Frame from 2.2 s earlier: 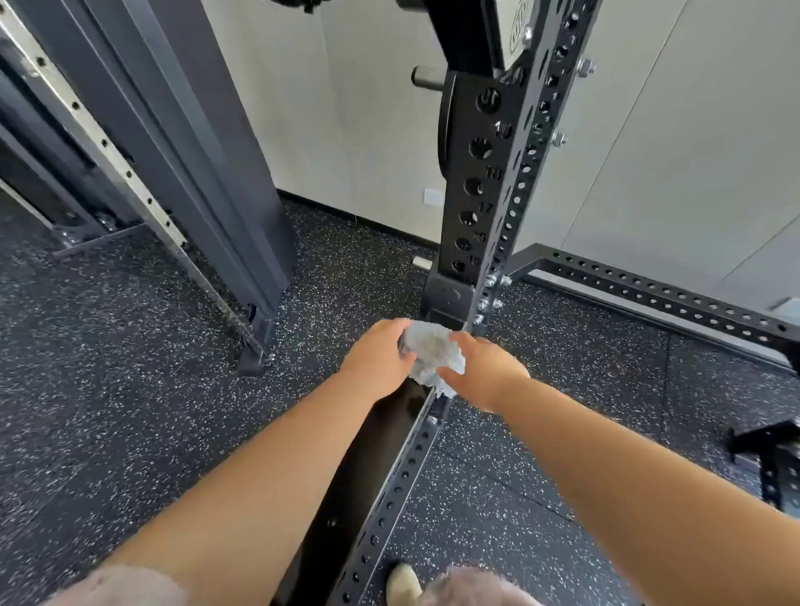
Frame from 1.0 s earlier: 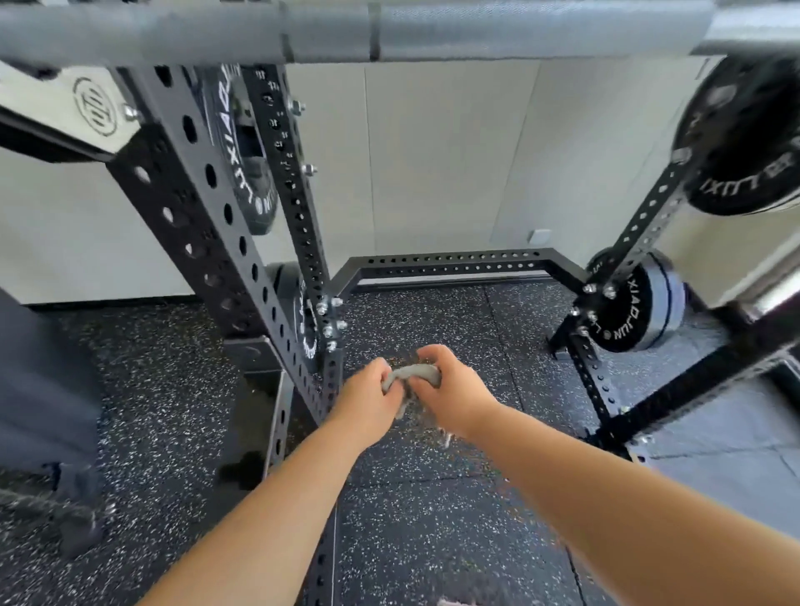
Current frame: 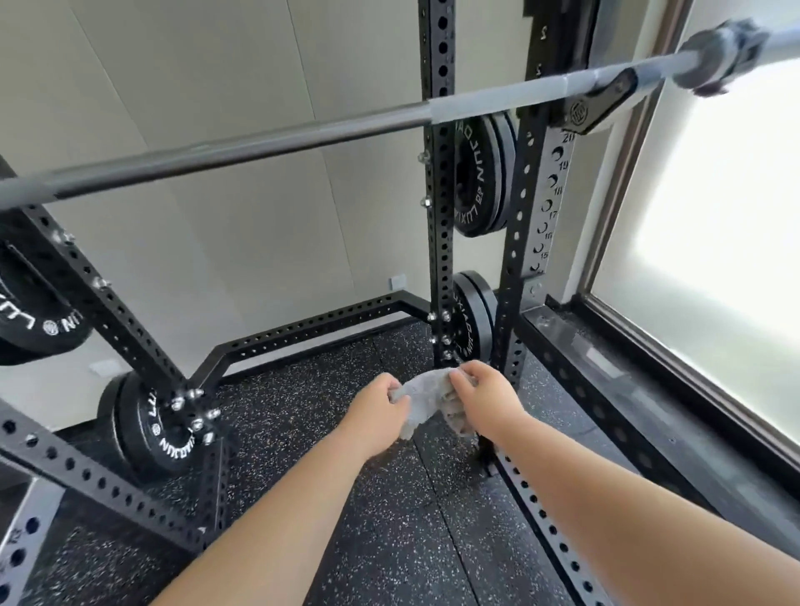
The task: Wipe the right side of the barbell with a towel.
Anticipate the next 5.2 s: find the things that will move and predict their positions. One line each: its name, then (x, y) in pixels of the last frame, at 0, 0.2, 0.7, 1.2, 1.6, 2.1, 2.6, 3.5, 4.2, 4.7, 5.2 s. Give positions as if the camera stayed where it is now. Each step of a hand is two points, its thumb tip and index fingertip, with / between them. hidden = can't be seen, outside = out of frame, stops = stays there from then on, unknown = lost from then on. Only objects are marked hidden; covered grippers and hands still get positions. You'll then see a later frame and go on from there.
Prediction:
gray towel: (431, 396) (443, 343) (499, 214) (584, 146) (713, 86) outside outside (771, 29) (766, 29) (779, 23) (778, 16)
steel barbell sleeve with black clamp: (756, 50) (756, 50) (756, 50) (756, 50) (756, 50) (756, 50) outside (771, 57) (765, 58) (781, 51) (796, 48)
left hand: (402, 392)/(402, 392) (424, 338)/(423, 339) (490, 217)/(488, 210) (559, 155)/(572, 127) (682, 105)/(702, 81) (796, 29)/(799, 19) (780, 22)/(744, 5) (763, 61)/(747, 34) (756, 70)/(748, 10) (759, 63)/(728, 31) (766, 53)/outside
right hand: (453, 370)/(452, 380) (447, 328)/(456, 316) (497, 203)/(530, 195) (574, 155)/(590, 140) (700, 103)/(734, 75) outside outside (781, 43)/(777, 14) (779, 38)/(771, 17) (796, 27)/(780, 16) (794, 22)/(780, 8)

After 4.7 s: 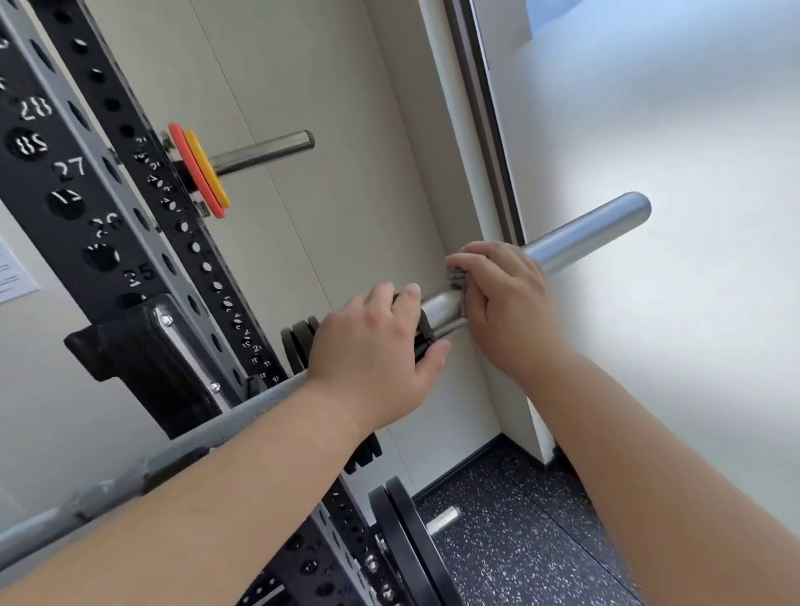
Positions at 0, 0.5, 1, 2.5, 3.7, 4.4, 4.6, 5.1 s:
gray towel: (458, 276) (449, 271) (468, 283) (520, 252) (581, 224) (639, 187) (627, 208) (622, 215)
steel barbell sleeve with black clamp: (531, 259) (539, 256) (537, 259) (488, 286) (508, 277) (512, 276) (503, 283) (507, 277)
left hand: (439, 342)/(403, 296) (437, 333)/(404, 266) (443, 348)/(416, 317) (483, 284)/(466, 298) (514, 258)/(532, 266) (528, 287)/(522, 237) (529, 300)/(522, 237) (528, 271)/(504, 272)
right hand: (478, 277)/(456, 267) (469, 276)/(450, 260) (456, 292)/(463, 274) (533, 264)/(522, 237) (594, 246)/(585, 208) (649, 201)/(640, 174) (629, 226)/(622, 201) (623, 237)/(641, 196)

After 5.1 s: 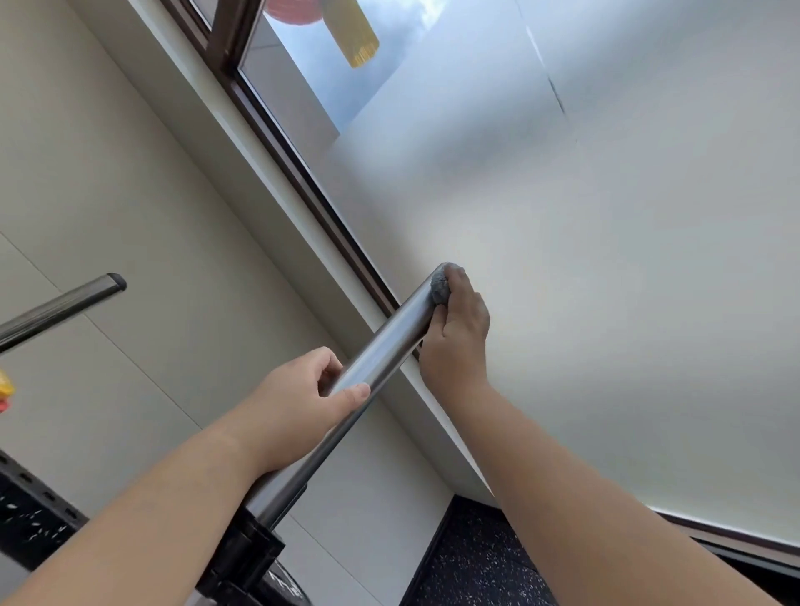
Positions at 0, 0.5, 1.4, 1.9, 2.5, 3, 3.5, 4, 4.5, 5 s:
gray towel: (440, 289) (422, 282) (444, 278) (447, 273) (426, 291) (431, 294) (427, 293) (400, 313) (390, 315) (377, 331)
steel barbell sleeve with black clamp: (365, 376) (359, 381) (355, 389) (351, 388) (352, 389) (348, 397) (342, 400) (355, 385) (327, 418) (319, 427)
left hand: (365, 381)/(342, 389) (353, 387)/(345, 365) (358, 406)/(333, 387) (355, 401)/(338, 389) (352, 408)/(333, 387) (351, 417)/(323, 420) (353, 416)/(345, 365) (356, 427)/(344, 381) (321, 437)/(324, 392) (291, 425)/(288, 459)
right hand: (448, 308)/(448, 268) (430, 294)/(433, 263) (450, 302)/(456, 267) (459, 294)/(463, 256) (434, 323)/(441, 278) (437, 326)/(437, 285) (440, 318)/(437, 279) (414, 324)/(408, 289) (412, 325)/(397, 296) (389, 341)/(384, 311)

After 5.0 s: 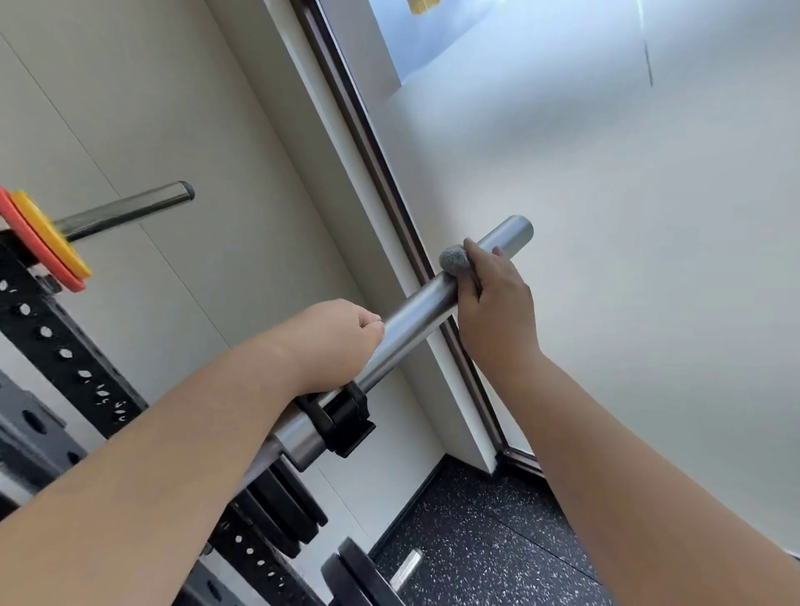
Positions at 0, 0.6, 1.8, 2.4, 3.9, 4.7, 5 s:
gray towel: (456, 261) (414, 299) (385, 320) (428, 277) (403, 289) (395, 295) (360, 334)
steel barbell sleeve with black clamp: (402, 331) (402, 331) (383, 351) (397, 336) (385, 341) (383, 342) (369, 362)
left hand: (380, 325)/(372, 353) (399, 348)/(372, 342) (400, 352)/(374, 334) (385, 353)/(372, 335) (362, 360)/(327, 383) (324, 336)/(314, 370) (296, 348)/(305, 368)
right hand: (468, 271)/(465, 245) (433, 312)/(413, 278) (406, 331)/(386, 299) (444, 287)/(424, 257) (421, 306)/(406, 278) (418, 301)/(389, 291) (380, 330)/(356, 317)

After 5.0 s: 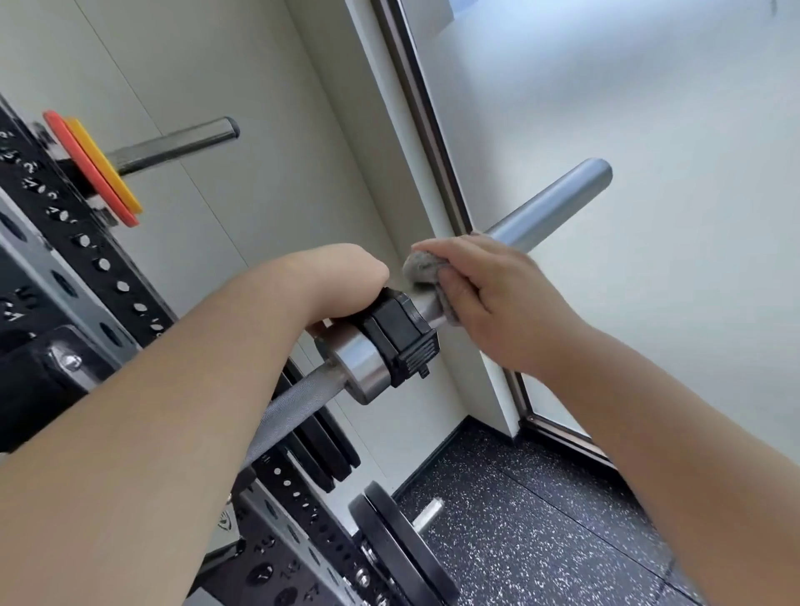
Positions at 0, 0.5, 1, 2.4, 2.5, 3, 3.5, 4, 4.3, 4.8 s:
gray towel: (428, 271) (439, 286) (412, 285) (343, 316) (299, 356) (365, 314) (304, 370) (346, 361) (330, 352) (333, 378)
steel barbell sleeve with black clamp: (431, 304) (492, 242) (483, 254) (419, 289) (421, 296) (433, 273) (410, 301) (405, 306) (422, 296) (404, 307)
left hand: (356, 284)/(365, 305) (373, 291)/(376, 316) (364, 290)/(367, 316) (325, 410)/(337, 336) (321, 405)/(327, 341) (316, 405)/(331, 321) (319, 395)/(327, 352) (312, 422)/(330, 332) (315, 399)/(329, 327) (316, 385)/(329, 333)
right hand: (451, 267)/(423, 254) (464, 267)/(436, 250) (436, 283)/(406, 260) (353, 312)/(335, 290) (321, 362)/(302, 340) (365, 293)/(347, 277) (324, 351)/(299, 331) (368, 376)/(347, 354) (335, 334)/(329, 316) (348, 383)/(332, 370)

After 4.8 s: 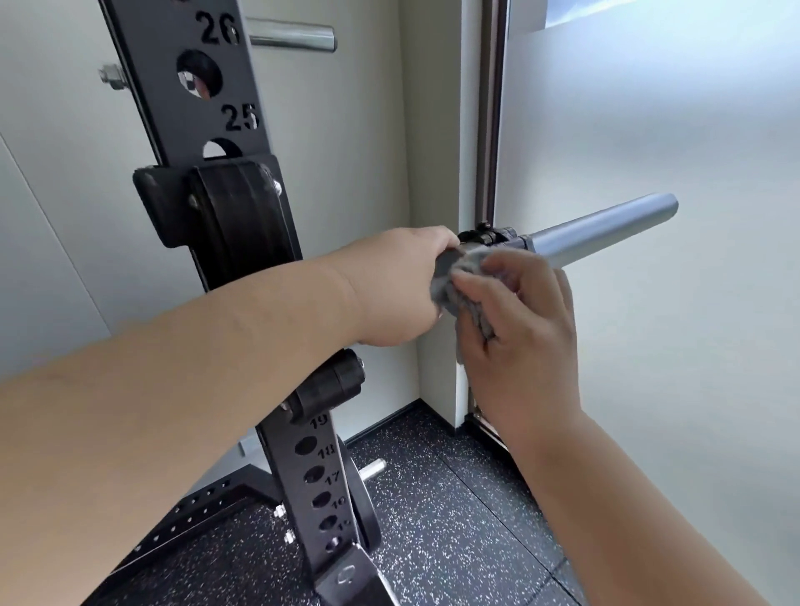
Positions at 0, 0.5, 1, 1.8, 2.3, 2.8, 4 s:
gray towel: (466, 286) (473, 317) (471, 289) (469, 299) (469, 302) (476, 312) (468, 328)
left hand: (452, 286)/(466, 250) (434, 297)/(452, 263) (436, 304)/(443, 267) (433, 313)/(462, 228) (422, 306)/(463, 242) (429, 298)/(482, 231) (423, 308)/(477, 234)
right hand: (477, 294)/(468, 279) (482, 329)/(470, 313) (483, 283)/(476, 265) (473, 320)/(468, 274) (478, 321)/(473, 271) (478, 341)/(470, 291) (471, 354)/(463, 307)

